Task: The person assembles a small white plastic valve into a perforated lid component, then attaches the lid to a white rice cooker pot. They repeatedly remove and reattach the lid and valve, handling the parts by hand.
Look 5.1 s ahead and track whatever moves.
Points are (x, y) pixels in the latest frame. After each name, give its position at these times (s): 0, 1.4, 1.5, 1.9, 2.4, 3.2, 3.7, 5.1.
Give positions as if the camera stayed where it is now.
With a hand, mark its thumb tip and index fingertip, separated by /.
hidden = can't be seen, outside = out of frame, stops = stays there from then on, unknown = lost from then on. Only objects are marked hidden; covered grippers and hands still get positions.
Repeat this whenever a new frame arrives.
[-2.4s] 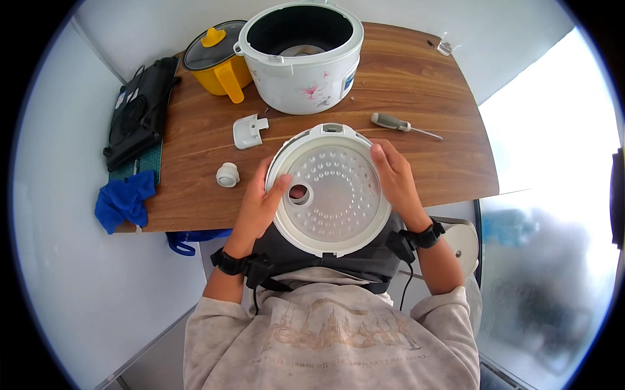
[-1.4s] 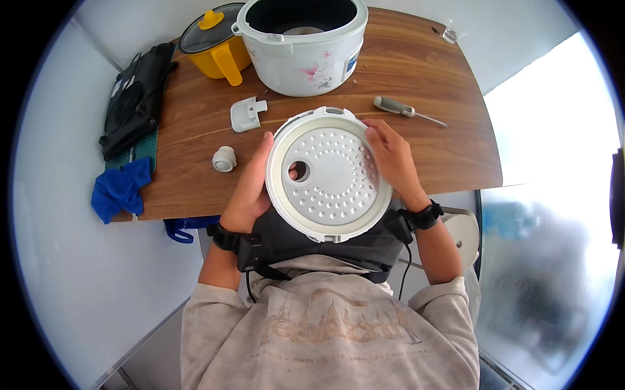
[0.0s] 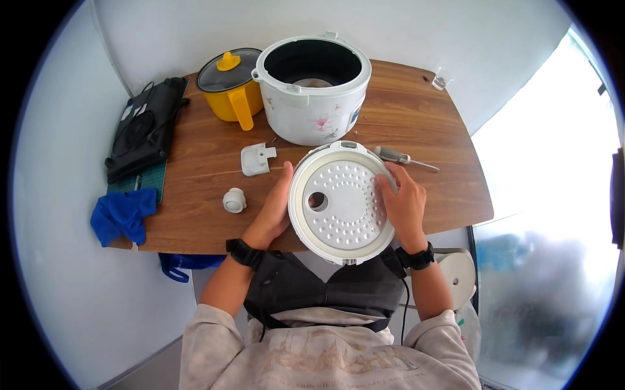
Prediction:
white rice cooker lid: (343, 203) (348, 208) (346, 207) (341, 207) (344, 209) (349, 216) (354, 220) (338, 225)
left hand: (288, 162)/(318, 174) (299, 163)/(315, 169) (299, 163)/(315, 168) (296, 165)/(313, 170) (295, 163)/(317, 173) (325, 210)/(314, 178) (322, 232)/(309, 194) (317, 251)/(337, 237)
right hand: (382, 178)/(388, 169) (391, 175)/(395, 170) (391, 174)/(394, 169) (387, 174)/(389, 169) (386, 170)/(388, 175) (395, 174)/(384, 180) (417, 214)/(403, 188) (384, 254)/(393, 226)

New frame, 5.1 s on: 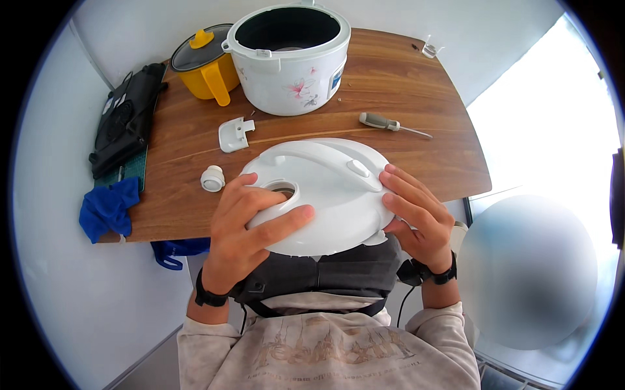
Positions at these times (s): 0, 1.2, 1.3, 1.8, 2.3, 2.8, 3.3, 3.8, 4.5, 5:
white rice cooker lid: (317, 197) (326, 193) (325, 192) (325, 196) (316, 194) (325, 182) (350, 167) (329, 203) (327, 199) (328, 195)
small white round valve: (212, 178) (212, 178) (212, 178) (212, 178) (212, 178) (212, 178) (207, 171) (245, 173) (288, 179) (291, 176)
left hand: (297, 227)/(314, 210) (272, 205)/(282, 176) (271, 205)/(279, 173) (292, 202)/(282, 162) (270, 183)/(267, 157) (222, 188)/(210, 166) (204, 177)/(201, 159) (249, 190)/(246, 155) (292, 195)/(290, 167) (293, 191)/(293, 165)
right hand: (372, 228)/(379, 195) (375, 210)/(391, 154) (378, 208)/(381, 155) (385, 164)/(377, 144) (371, 170)/(364, 168) (372, 167)/(368, 164) (404, 189)/(415, 163) (382, 206)/(382, 204) (376, 207)/(375, 207) (376, 207)/(376, 208)

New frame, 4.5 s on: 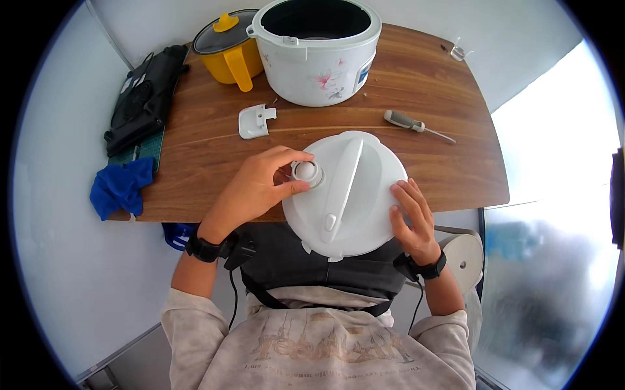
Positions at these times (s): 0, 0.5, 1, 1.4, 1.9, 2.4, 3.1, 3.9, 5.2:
white rice cooker lid: (345, 195) (346, 191) (348, 190) (345, 191) (346, 190) (343, 191) (344, 190) (350, 190) (297, 173)
small white round valve: (307, 172) (310, 168) (312, 169) (310, 168) (309, 167) (309, 167) (309, 170) (315, 164) (256, 160)
left hand: (310, 188)/(310, 159) (311, 184)/(313, 157) (315, 185)/(314, 159) (317, 184)/(310, 157) (319, 182)/(300, 162) (304, 187)/(313, 155) (308, 192)/(313, 161) (274, 159)/(280, 156) (241, 168)/(246, 151)
right hand: (394, 208)/(393, 209) (393, 208)/(394, 209) (394, 206)/(394, 208) (392, 210)/(390, 212) (391, 210)/(389, 213) (391, 209)/(388, 211) (391, 209)/(389, 213) (399, 203)/(403, 208) (361, 198)/(345, 158)

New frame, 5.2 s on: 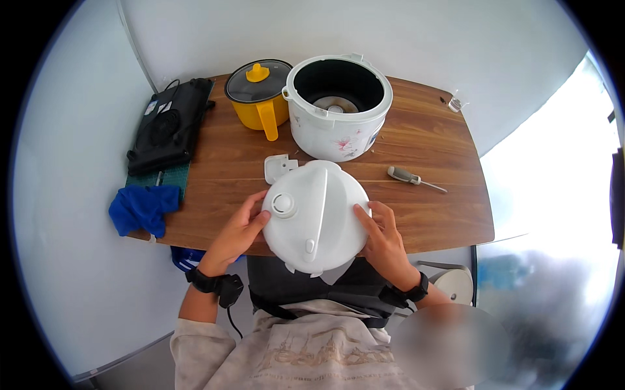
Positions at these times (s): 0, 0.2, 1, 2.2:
white rice cooker lid: (316, 217) (334, 220) (345, 216) (344, 216)
small white round valve: (283, 205) (304, 208) (318, 207) (316, 208)
white plastic hinge cover: (278, 168) (278, 168) (278, 168) (326, 79)
left hand: (270, 211)/(272, 194) (292, 215)/(290, 195) (307, 216)/(300, 196) (327, 94)/(324, 67)
right hand: (364, 238)/(355, 208) (380, 244)/(373, 212) (391, 236)/(383, 206) (387, 238)/(383, 208)

